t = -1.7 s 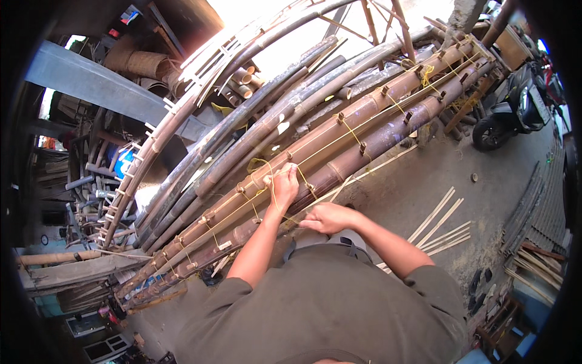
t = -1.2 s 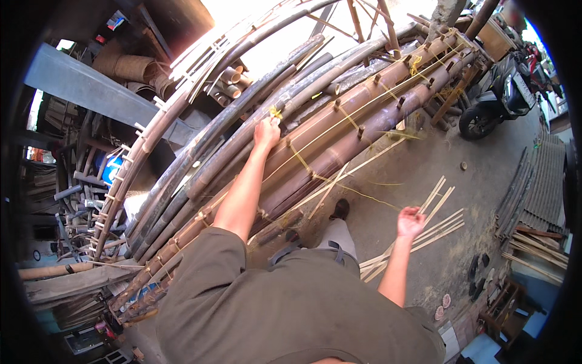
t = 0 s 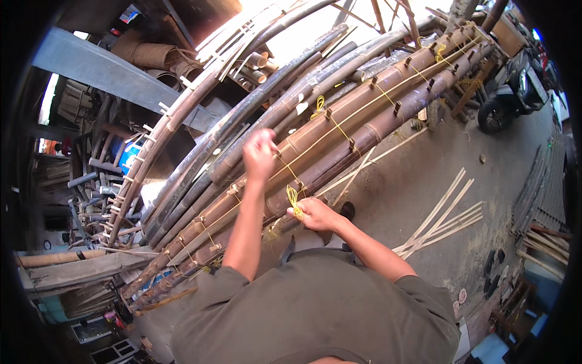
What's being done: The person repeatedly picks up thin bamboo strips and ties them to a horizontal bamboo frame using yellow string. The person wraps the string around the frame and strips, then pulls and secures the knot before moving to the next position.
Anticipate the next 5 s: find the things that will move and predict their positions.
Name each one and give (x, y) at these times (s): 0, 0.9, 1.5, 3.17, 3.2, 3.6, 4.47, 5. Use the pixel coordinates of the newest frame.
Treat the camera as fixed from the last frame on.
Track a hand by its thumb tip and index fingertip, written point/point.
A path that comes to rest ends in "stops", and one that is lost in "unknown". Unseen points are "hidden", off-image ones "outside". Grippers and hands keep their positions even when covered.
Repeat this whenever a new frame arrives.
yellow string: (236, 196) (189, 258) (241, 213) (243, 207) stops
yellow string: hidden hidden hidden (176, 257) (176, 257) (176, 257) (193, 274) (202, 243)
left hand: (267, 134)/(274, 136) (246, 202)/(245, 198) (239, 203)/(243, 202) (201, 216)/(208, 217) (196, 211)/(204, 211) (190, 201)/(191, 194) (192, 246)/(196, 244) (180, 216)/(183, 215)
right hand: (290, 211)/(304, 216) (172, 260)/(183, 253) (254, 252)/(269, 252) (217, 264)/(230, 267) (218, 262)/(230, 266) (215, 279)/(214, 270) (189, 285)/(202, 286) (195, 293)/(190, 286)

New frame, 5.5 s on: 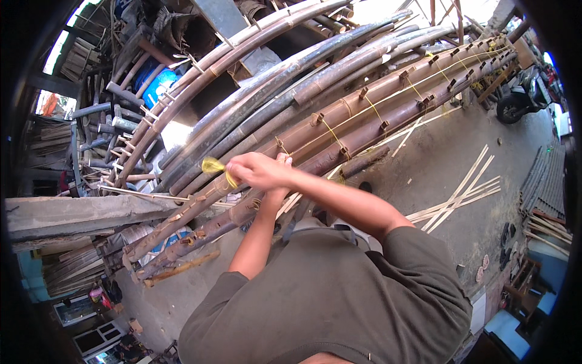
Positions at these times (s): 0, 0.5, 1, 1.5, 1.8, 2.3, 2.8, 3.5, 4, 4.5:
thin bamboo strip: hidden hidden hidden hidden (457, 211) (457, 211) (451, 206) (497, 189) (553, 120) (498, 67)
yellow string: (227, 169) (297, 176) (303, 177) hidden hidden hidden hidden hidden hidden hidden
left hand: (289, 161)/(286, 155) (289, 154)/(290, 158) (278, 115)/(275, 117) (541, 235)/(546, 236) (556, 223)/(556, 221) (548, 187)/(548, 183) (443, 173)/(439, 165) (441, 170)/(433, 168) (504, 146)/(501, 140) (459, 88)/(450, 99)
right hand: (231, 168)/(236, 175) (294, 205)/(306, 208) (368, 189)/(364, 202) (407, 210)/(404, 209) (454, 205)/(450, 206) (450, 209)/(447, 210) (440, 216)/(438, 219) (488, 197)/(486, 199) (550, 125)/(549, 119) (494, 66)/(493, 64)

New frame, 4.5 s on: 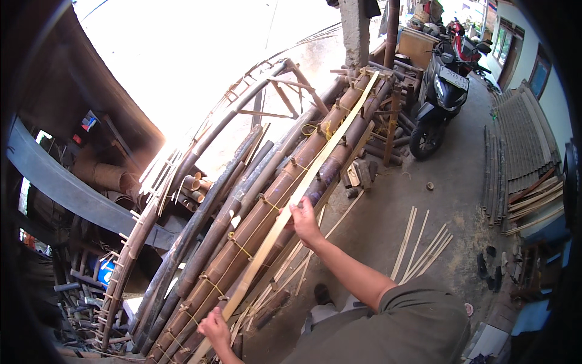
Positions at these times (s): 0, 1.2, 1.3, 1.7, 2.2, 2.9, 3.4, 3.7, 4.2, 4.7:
thin bamboo strip: (287, 213) (340, 126) (336, 130) (346, 119) (343, 120) (357, 102) (358, 101) (359, 97) (359, 97) (356, 101)
yellow string: hidden (363, 91) (363, 91) (363, 91) (344, 116) (363, 95) (362, 89) stops
yellow string: hidden hidden hidden (371, 75) (371, 75) (371, 75) (398, 70) (352, 91) (358, 85) (355, 84)
left hand: (217, 309)/(218, 319) (360, 100)/(352, 96) (357, 101)/(350, 101) (360, 101)/(358, 103) (360, 104)/(357, 108) (337, 81)/(338, 85) (373, 86)/(368, 87) (372, 83)/(372, 88) (371, 84)/(372, 88) (370, 88)/(370, 90)
right hand: (292, 204)/(292, 199) (409, 151)/(406, 154) (408, 145)/(405, 148) (390, 119)/(386, 122) (338, 86)/(337, 91) (383, 109)/(387, 113) (390, 64)/(389, 65) (352, 76)/(353, 77) (354, 82)/(352, 84) (352, 87)/(349, 88)

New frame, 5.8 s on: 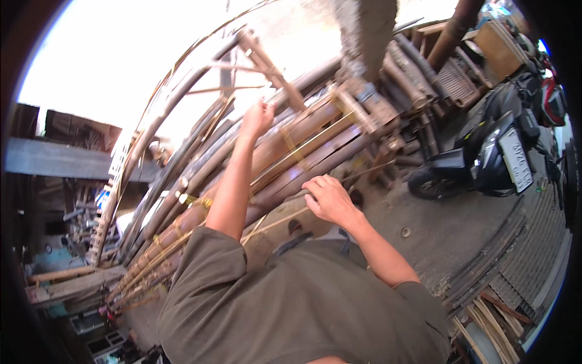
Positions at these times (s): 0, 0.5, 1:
thin bamboo strip: (259, 180) (203, 229) (201, 227)
yellow string: hidden (200, 207) (245, 199)
left hand: (273, 103)/(263, 100) (248, 188)/(244, 178) (244, 189)/(250, 189)
right hand: (308, 197)/(310, 189) (208, 198)/(211, 195) (256, 235)/(269, 237)

